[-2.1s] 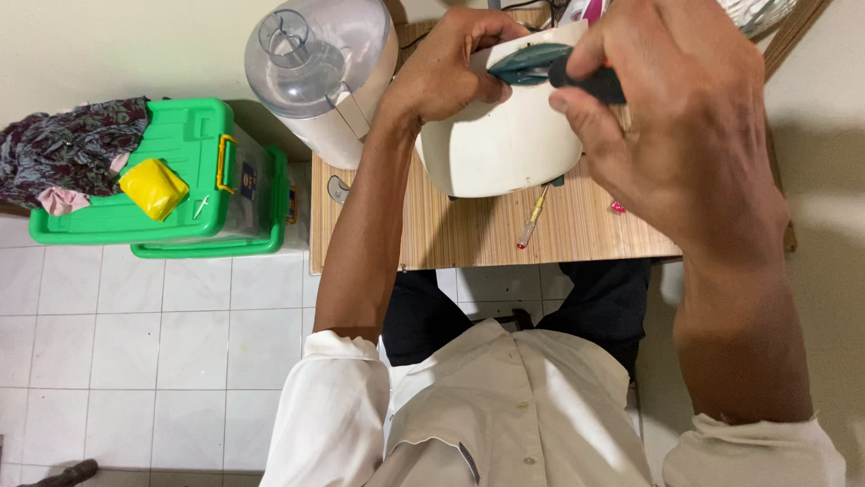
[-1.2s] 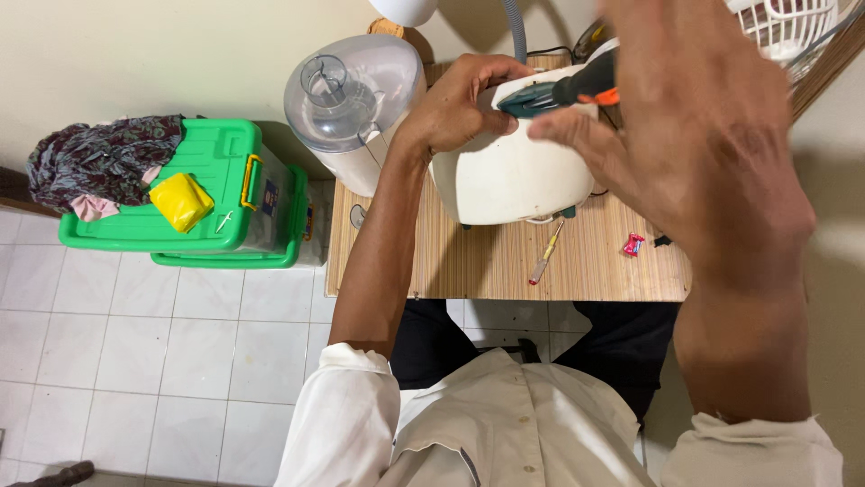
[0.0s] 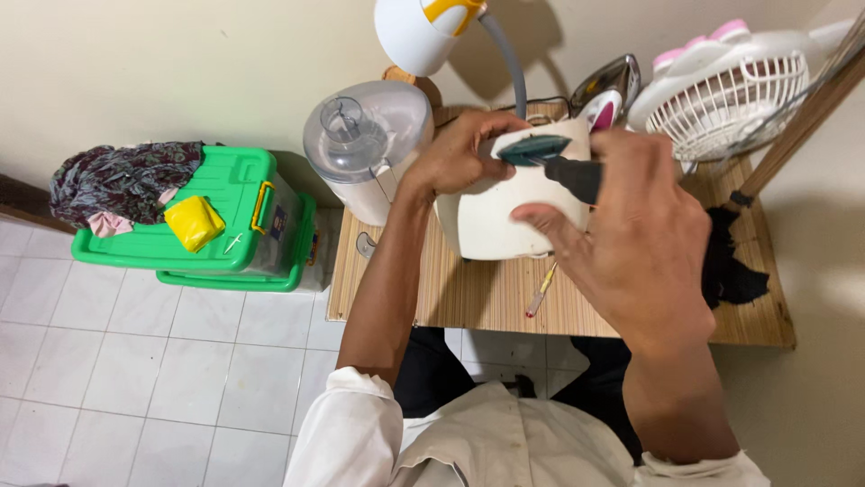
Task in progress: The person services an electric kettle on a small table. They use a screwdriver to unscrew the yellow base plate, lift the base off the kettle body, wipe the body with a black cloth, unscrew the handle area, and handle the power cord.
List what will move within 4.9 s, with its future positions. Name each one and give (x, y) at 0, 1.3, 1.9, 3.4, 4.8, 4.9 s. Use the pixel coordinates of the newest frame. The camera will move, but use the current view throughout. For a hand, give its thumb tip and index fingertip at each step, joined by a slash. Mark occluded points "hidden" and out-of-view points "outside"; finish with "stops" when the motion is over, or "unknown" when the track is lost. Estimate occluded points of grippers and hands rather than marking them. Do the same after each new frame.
black and orange screwdriver: (573, 176) (576, 199) (587, 179) (599, 189) (644, 205) (644, 203)
left hand: (510, 178)/(535, 138) (511, 186)/(536, 144) (503, 186)/(526, 144) (506, 188)/(522, 167) (508, 193)/(521, 170) (516, 195)/(530, 163)
right hand: (531, 211)/(593, 166) (556, 220)/(580, 194) (544, 201)/(611, 155) (578, 201)/(616, 174) (641, 199)/(677, 197) (635, 195)/(672, 196)

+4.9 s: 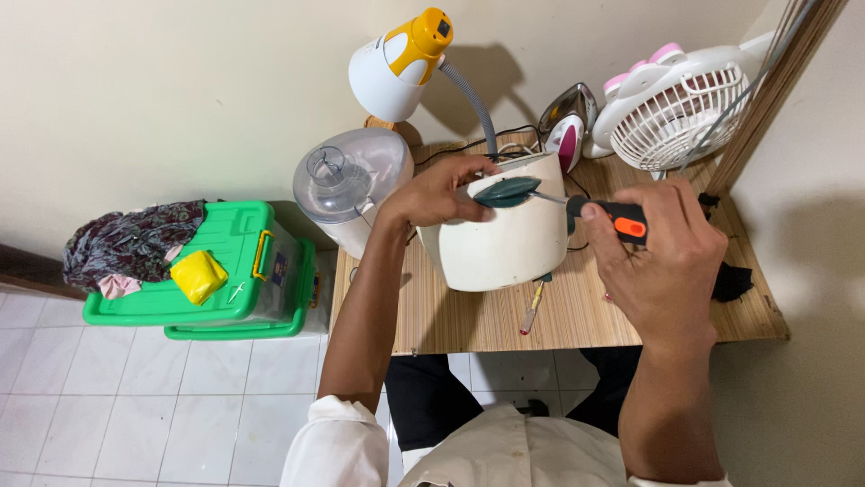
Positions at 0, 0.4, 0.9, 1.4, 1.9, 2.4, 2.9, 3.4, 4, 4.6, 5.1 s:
black and orange screwdriver: (599, 214) (616, 204) (570, 196) (549, 187) (537, 184) (556, 183) (570, 184) (549, 207) (579, 202) (556, 208) (570, 216)
left hand: (492, 219)/(501, 189) (520, 212)/(527, 173) (504, 211)/(520, 169) (499, 207)/(517, 168) (502, 207)/(519, 166) (502, 209)/(518, 169) (504, 212)/(519, 167) stops
right hand: (590, 208)/(622, 205) (582, 188)/(638, 196) (553, 202)/(586, 187) (534, 203)/(552, 169) (533, 199)/(549, 175) (541, 205)/(569, 154) (549, 184)/(591, 163) (533, 231)/(559, 195) (557, 215)/(608, 161) (552, 224)/(573, 205) (560, 242)/(595, 196)

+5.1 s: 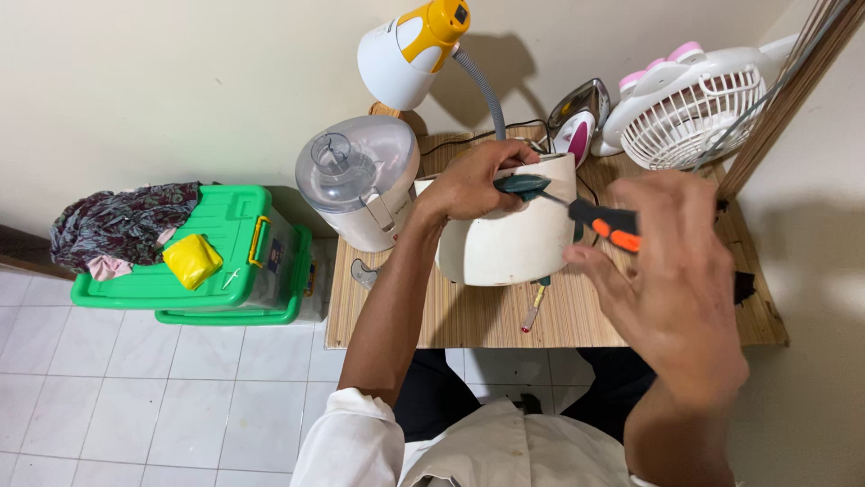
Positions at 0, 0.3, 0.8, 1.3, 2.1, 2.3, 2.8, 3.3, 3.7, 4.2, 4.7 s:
white kettle body with teal handles: (508, 229) (506, 229) (506, 224) (505, 224) (510, 239) (514, 242) (514, 250) (511, 251) (515, 252) (517, 247) (513, 242)
black and orange screwdriver: (592, 218) (589, 221) (604, 225) (599, 243) (578, 222) (580, 232) (583, 259) (583, 261) (585, 265) (587, 260) (595, 257)
left hand: (519, 210)/(536, 168) (520, 210)/(537, 169) (514, 210)/(541, 171) (508, 208)/(538, 166) (543, 185)/(553, 194) (541, 206)/(547, 205) (538, 239)/(540, 222) (528, 229)/(535, 219) (526, 240)/(543, 231) (452, 188)/(469, 178) (424, 275)/(419, 262)
right hand: (579, 245)/(620, 199) (595, 244)/(613, 212) (602, 237)/(634, 212) (602, 269)/(609, 235) (543, 223)/(566, 200) (547, 232)/(570, 208) (550, 254)/(573, 229) (550, 258)/(575, 232) (553, 259)/(576, 235) (554, 256)/(580, 233) (557, 251)/(583, 229)

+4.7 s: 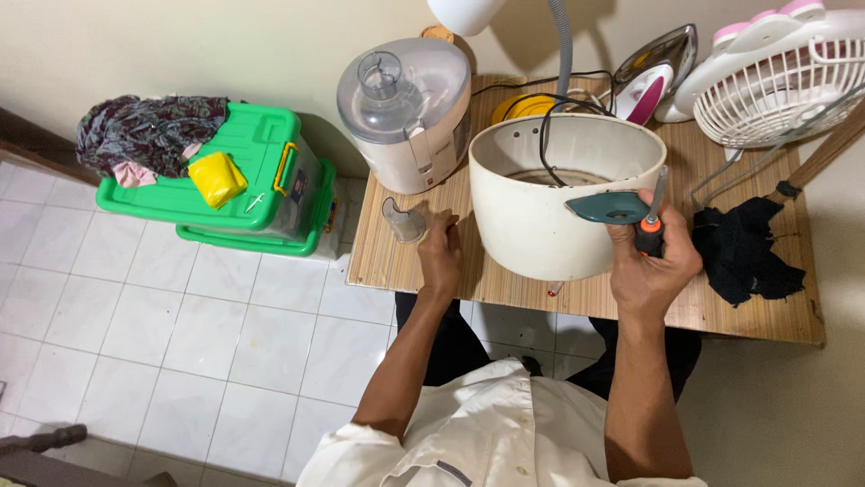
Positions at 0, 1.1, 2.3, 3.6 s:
white kettle body with teal handles: (562, 198) (567, 197) (553, 229) (565, 243)
left hand: (454, 224)/(450, 209) (608, 242)/(610, 211) (554, 319)/(562, 310) (583, 331)/(585, 330)
right hand: (610, 212)/(643, 193) (618, 225)/(646, 214) (645, 240)/(647, 234) (559, 186)/(595, 146)

